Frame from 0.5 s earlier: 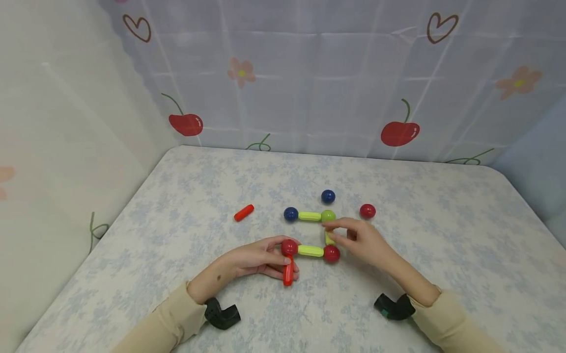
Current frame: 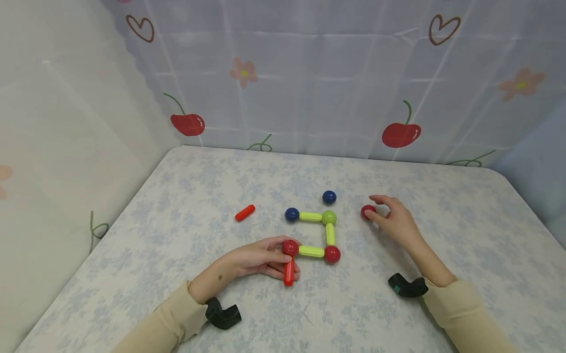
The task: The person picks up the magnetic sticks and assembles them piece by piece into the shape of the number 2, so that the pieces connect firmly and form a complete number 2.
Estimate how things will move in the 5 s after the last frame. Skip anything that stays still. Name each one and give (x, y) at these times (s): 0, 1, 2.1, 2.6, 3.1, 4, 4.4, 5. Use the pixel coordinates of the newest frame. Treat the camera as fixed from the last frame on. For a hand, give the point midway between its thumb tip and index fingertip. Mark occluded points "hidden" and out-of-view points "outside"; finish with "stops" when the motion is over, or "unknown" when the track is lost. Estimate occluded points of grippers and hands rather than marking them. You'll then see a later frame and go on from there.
red magnetic stick: (289, 273) (289, 271) (289, 269) (289, 266) (290, 263) (289, 262) stops
red magnetic ball: (368, 212) (318, 274) (287, 292) (287, 289) (288, 287) (287, 284) stops
left hand: (299, 251) (299, 251) (298, 251) (298, 250) (297, 249) (295, 244) (294, 244) (291, 241)
right hand: (370, 205) (317, 270) (287, 290) (288, 287) (293, 286) (304, 261) (305, 253) (289, 251)

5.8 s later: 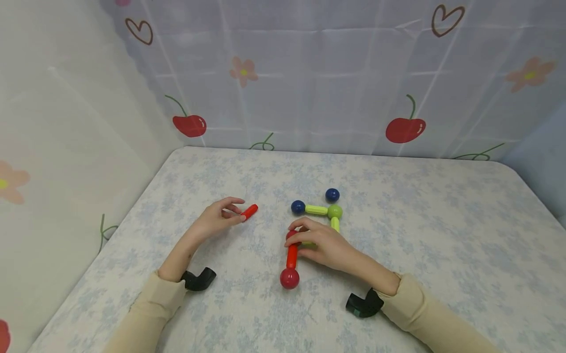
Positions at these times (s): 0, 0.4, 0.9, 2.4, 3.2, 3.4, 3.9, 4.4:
red magnetic stick: (249, 213) (249, 212) (257, 220) (316, 282) stops
left hand: (246, 211) (251, 216) (259, 226) (316, 281) stops
right hand: (293, 251) (293, 251) (292, 251) (293, 251) (293, 252) (293, 252) (307, 219) (329, 193)

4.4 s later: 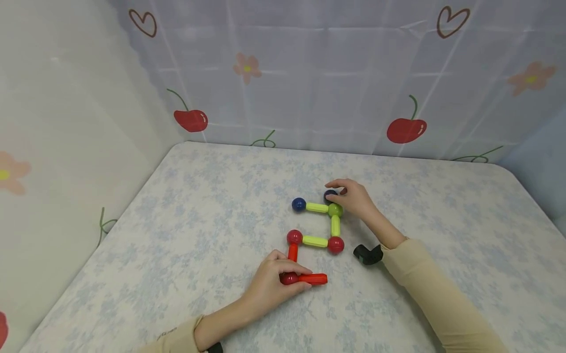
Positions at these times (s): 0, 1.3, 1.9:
blue magnetic ball: (331, 196) (341, 262) (336, 278)
right hand: (330, 191) (342, 260) (337, 276)

